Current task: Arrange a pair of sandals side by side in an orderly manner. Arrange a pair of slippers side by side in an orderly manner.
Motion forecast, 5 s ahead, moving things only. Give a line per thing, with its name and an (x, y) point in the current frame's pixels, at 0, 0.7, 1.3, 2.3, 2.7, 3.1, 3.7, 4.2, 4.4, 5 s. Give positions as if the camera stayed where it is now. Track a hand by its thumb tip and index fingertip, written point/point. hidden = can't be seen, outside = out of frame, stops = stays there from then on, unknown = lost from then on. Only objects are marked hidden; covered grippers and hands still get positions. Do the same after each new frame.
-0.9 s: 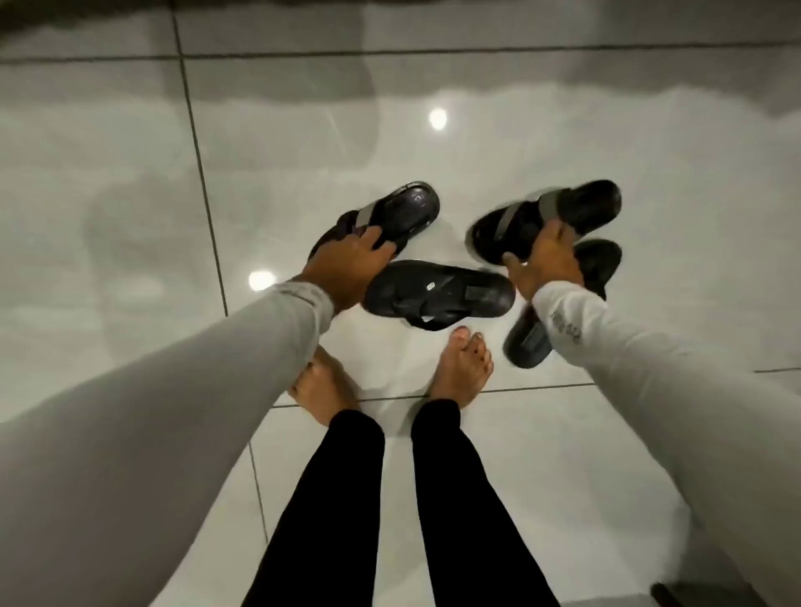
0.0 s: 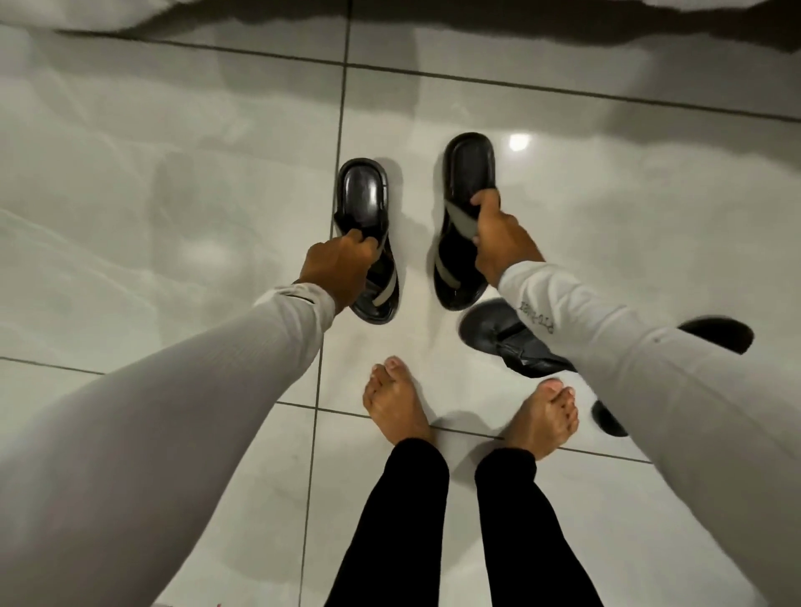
black sandal with grey straps: (367, 240) (355, 279) (385, 292) stops
black sandal with grey straps: (466, 221) (411, 282) stops
black flip-flop slipper: (526, 340) (526, 340) (552, 341) (603, 279) (592, 269) (645, 275) (715, 264) (800, 230) outside outside
black flip-flop slipper: (707, 340) (707, 340) (709, 391) (723, 348) (664, 320) (732, 311) outside outside outside outside
left hand: (357, 261)/(363, 250) (365, 312)/(369, 293) (544, 380)/(559, 374) (588, 326)/(607, 307) (587, 329)/(580, 305) (655, 338)/(652, 310) (741, 307)/(729, 295) outside outside outside
right hand: (488, 245)/(477, 201) (458, 326)/(451, 269) (682, 416)/(690, 395) (724, 374)/(701, 337) (662, 360)/(639, 335) (731, 351)/(711, 329) (781, 362)/(766, 351) outside outside outside

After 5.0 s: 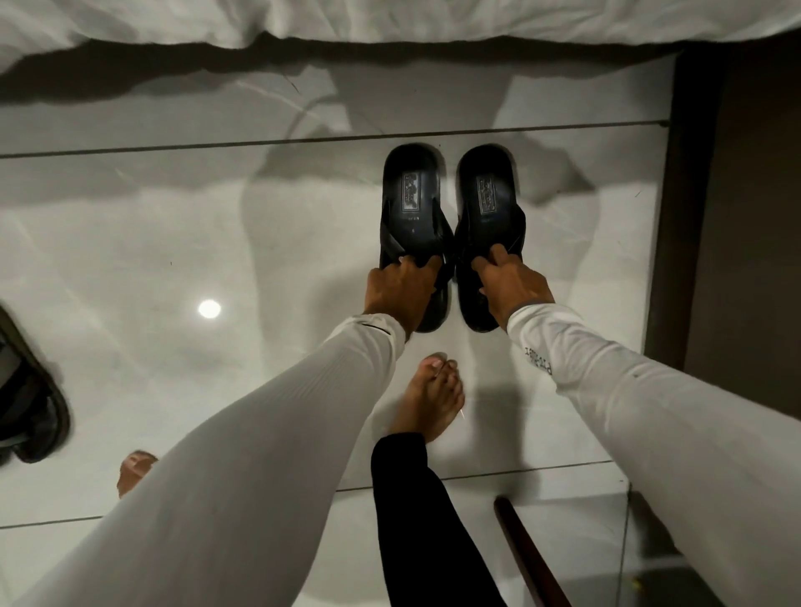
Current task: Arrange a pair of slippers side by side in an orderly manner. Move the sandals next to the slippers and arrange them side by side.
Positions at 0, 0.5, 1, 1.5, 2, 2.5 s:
black sandal with grey straps: (20, 388) (20, 388) (20, 388) (5, 363) outside outside
black flip-flop slipper: (416, 237) (399, 247) stops
black flip-flop slipper: (488, 237) (393, 310) stops
left hand: (429, 285)/(429, 257) (236, 382)/(207, 320) outside outside outside outside
right hand: (493, 296)/(481, 264) (319, 365)/(317, 291) outside outside outside outside

